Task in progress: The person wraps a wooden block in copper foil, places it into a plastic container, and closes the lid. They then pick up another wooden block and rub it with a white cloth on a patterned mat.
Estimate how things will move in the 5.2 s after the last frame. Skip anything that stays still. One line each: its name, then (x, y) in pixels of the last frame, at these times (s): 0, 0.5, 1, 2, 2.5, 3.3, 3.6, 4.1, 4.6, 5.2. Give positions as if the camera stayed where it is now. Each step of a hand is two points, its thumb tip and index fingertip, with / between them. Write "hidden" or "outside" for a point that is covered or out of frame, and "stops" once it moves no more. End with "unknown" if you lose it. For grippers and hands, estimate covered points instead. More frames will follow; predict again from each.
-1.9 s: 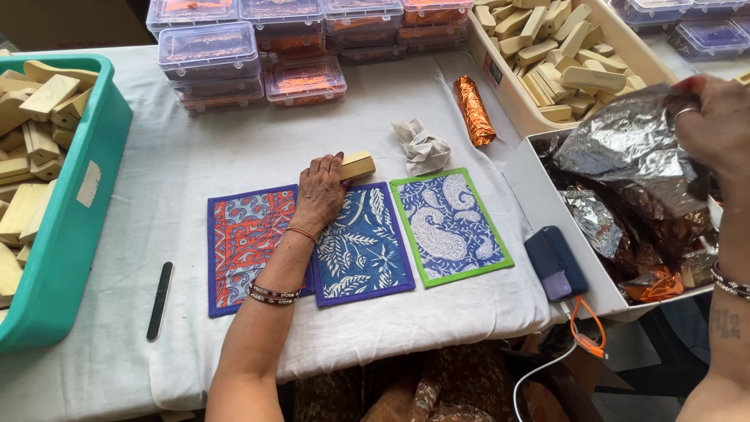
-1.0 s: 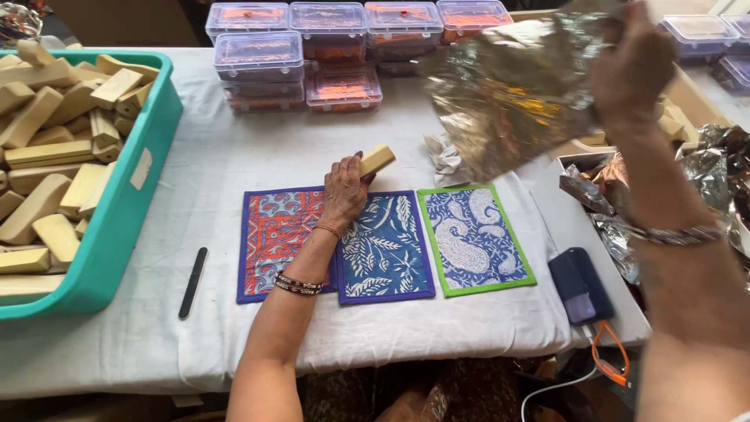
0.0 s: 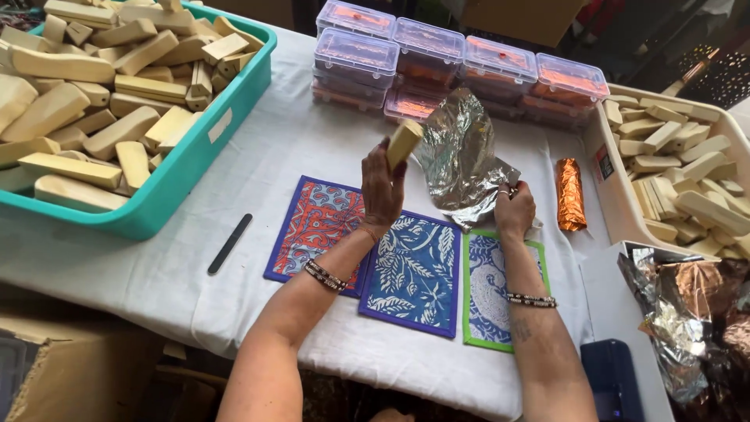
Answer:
pale wooden block: (402, 143) (465, 206) (469, 217) (430, 190) (422, 194) (429, 192) (444, 182) (436, 182) (428, 195) (425, 197)
copper and silver foil sheet: (461, 158) (440, 123) (418, 140) (406, 162) (404, 156) (419, 160) (408, 158) (445, 165) (446, 163) (440, 165)
crumpled white cloth: (520, 208) (520, 208) (520, 208) (563, 221) (549, 225) stops
left hand: (403, 162)/(386, 140) (454, 220)/(456, 183) (453, 228)/(462, 194) (425, 205)/(420, 181) (421, 209)/(422, 177) (423, 210)/(418, 174) (433, 229)/(425, 204) (421, 211)/(429, 209) (415, 206)/(424, 184) (419, 190)/(420, 188)
right hand: (504, 184)/(512, 184) (475, 177)/(467, 170) (459, 187)/(452, 188) (512, 187)/(526, 183) (429, 210)/(429, 182) (445, 208)/(439, 181) (454, 195)/(454, 174) (448, 190)/(449, 171) (438, 200)/(433, 185) (439, 203)/(436, 189)

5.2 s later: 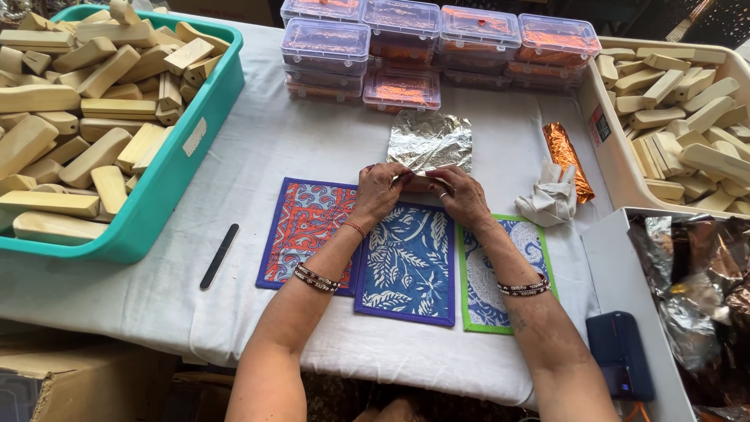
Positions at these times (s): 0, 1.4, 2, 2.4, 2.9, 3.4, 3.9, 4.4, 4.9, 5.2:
copper and silver foil sheet: (429, 148) (429, 155) (428, 162) (429, 168) (428, 164) (430, 167) (428, 168) (426, 182) (421, 181) (421, 187)
left hand: (410, 177)/(411, 174) (421, 186)/(421, 170) (421, 184)/(424, 177) (418, 180)/(417, 179) (420, 182)/(418, 177) (413, 196)/(417, 176) (419, 185)/(416, 175) (419, 180)/(414, 173) (416, 200)/(418, 174) (416, 188)/(416, 175)
right hand: (432, 187)/(427, 174) (438, 173)/(437, 174) (453, 169)/(452, 178) (470, 162)/(470, 161) (430, 189)/(431, 182) (428, 193)/(435, 176) (436, 185)/(437, 174) (434, 178)/(438, 178) (428, 194)/(436, 177) (431, 190)/(438, 176)

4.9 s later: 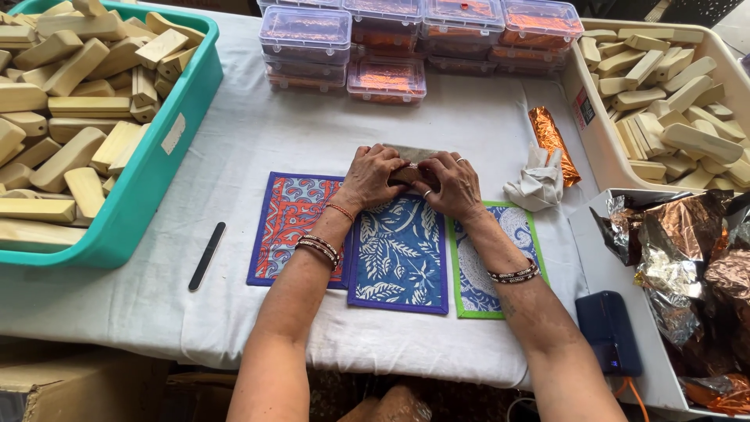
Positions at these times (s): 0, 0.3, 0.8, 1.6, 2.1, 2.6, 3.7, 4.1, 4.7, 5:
copper and silver foil sheet: (409, 169) (410, 176) (413, 183) (411, 175) (409, 173) (413, 170) (411, 162) (406, 148) (401, 159) (405, 152)
left hand: (405, 189)/(406, 163) (405, 176)/(405, 164) (405, 169)/(397, 173) (401, 186)/(404, 164) (402, 172)/(400, 164) (404, 169)/(404, 158) (396, 170)/(399, 151) (408, 162)/(390, 132) (364, 137)/(362, 136) (387, 146)/(371, 120)
right hand: (417, 183)/(424, 165) (420, 178)/(426, 164) (422, 169)/(424, 170) (418, 187)/(424, 167) (422, 171)/(427, 167) (427, 168)/(426, 162) (424, 179)/(426, 152) (431, 158)/(425, 146) (427, 160)/(417, 159) (434, 154)/(420, 154)

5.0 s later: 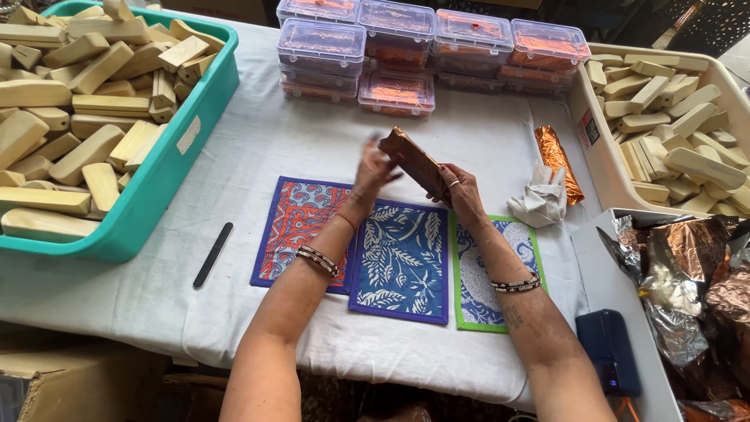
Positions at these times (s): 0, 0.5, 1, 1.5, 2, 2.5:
copper and silver foil sheet: (415, 163) (410, 168) (410, 172) (413, 168) (411, 174) (416, 188)
left hand: (399, 156)/(383, 130) (412, 171)/(412, 165) (387, 152)/(386, 147) (378, 146)/(379, 139) (396, 157)/(395, 148) (409, 173)/(413, 155)
right hand: (444, 166)/(430, 166) (435, 174)/(426, 173) (427, 179)/(423, 172) (431, 176)/(425, 172) (429, 180)/(426, 174) (420, 192)/(423, 176)

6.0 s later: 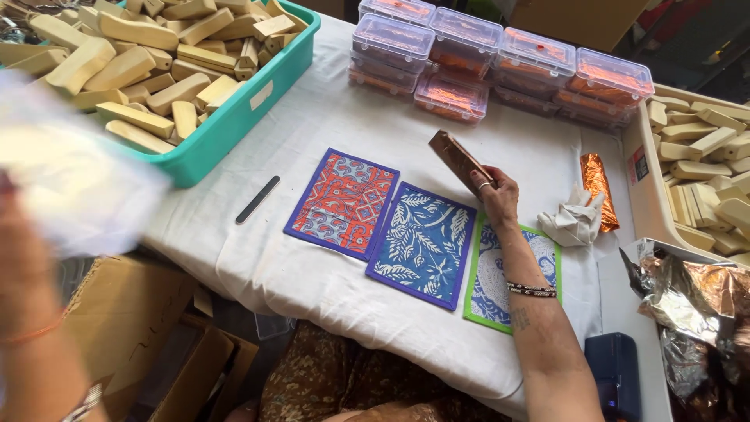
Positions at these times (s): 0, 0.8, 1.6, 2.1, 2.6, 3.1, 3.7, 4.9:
copper and silver foil sheet: (461, 162) (479, 161) (488, 159) (500, 155) (487, 157) (420, 202) (419, 206) (430, 218)
clear plastic container with hinged lid: (70, 170) (425, 176) (448, 195) (437, 197) (424, 185) (427, 186) (424, 185) (430, 204)
left hand: (75, 161)/(23, 117) (402, 160)/(382, 157) (423, 219)/(426, 180) (419, 178)/(409, 167) (389, 150)/(390, 152) (391, 153)/(397, 155) (388, 151)/(398, 158) (388, 152)/(410, 169)
right hand: (473, 174)/(476, 166) (491, 172)/(488, 170) (502, 169)/(498, 168) (510, 169)/(503, 167) (509, 167)/(503, 158) (440, 199)/(438, 191) (438, 199)/(439, 195) (597, 191)/(606, 183)

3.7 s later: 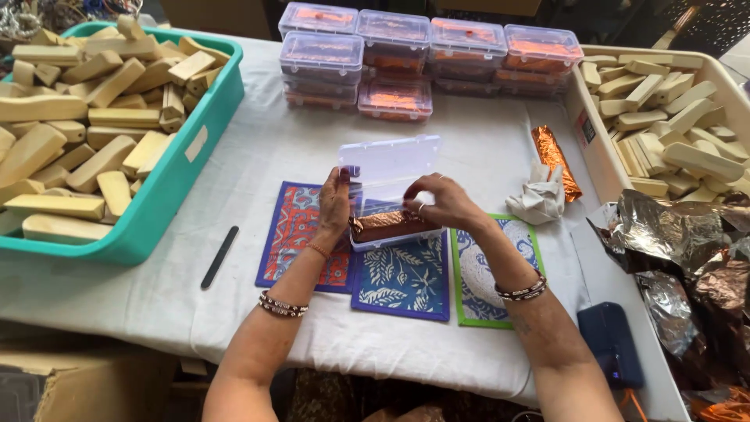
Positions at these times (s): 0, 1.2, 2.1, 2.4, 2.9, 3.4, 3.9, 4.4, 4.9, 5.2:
copper and silver foil sheet: (393, 223) (407, 232) stops
clear plastic container with hinged lid: (393, 196) (403, 216) (400, 222) stops
crumpled silver and copper foil sheet: hidden hidden (708, 314) (709, 303) (714, 286) (705, 280) (698, 259) (711, 242) (714, 252) (710, 253)
left hand: (348, 171)/(360, 175) (347, 175)/(374, 185) (469, 233)/(474, 210) (672, 334)/(710, 285) (676, 272)/(684, 249) (664, 269)/(692, 220) (677, 273)/(671, 274) (710, 258)/(700, 248) (678, 281)/(693, 263) (669, 274)/(678, 277)
right hand: (411, 208)/(410, 203) (564, 160)/(570, 151) (710, 285)/(709, 269) (741, 260)/(730, 254) (704, 278)/(698, 263) (730, 303)/(716, 250) (700, 296)/(688, 259) (713, 298)/(694, 268) (706, 294)/(731, 260) outside

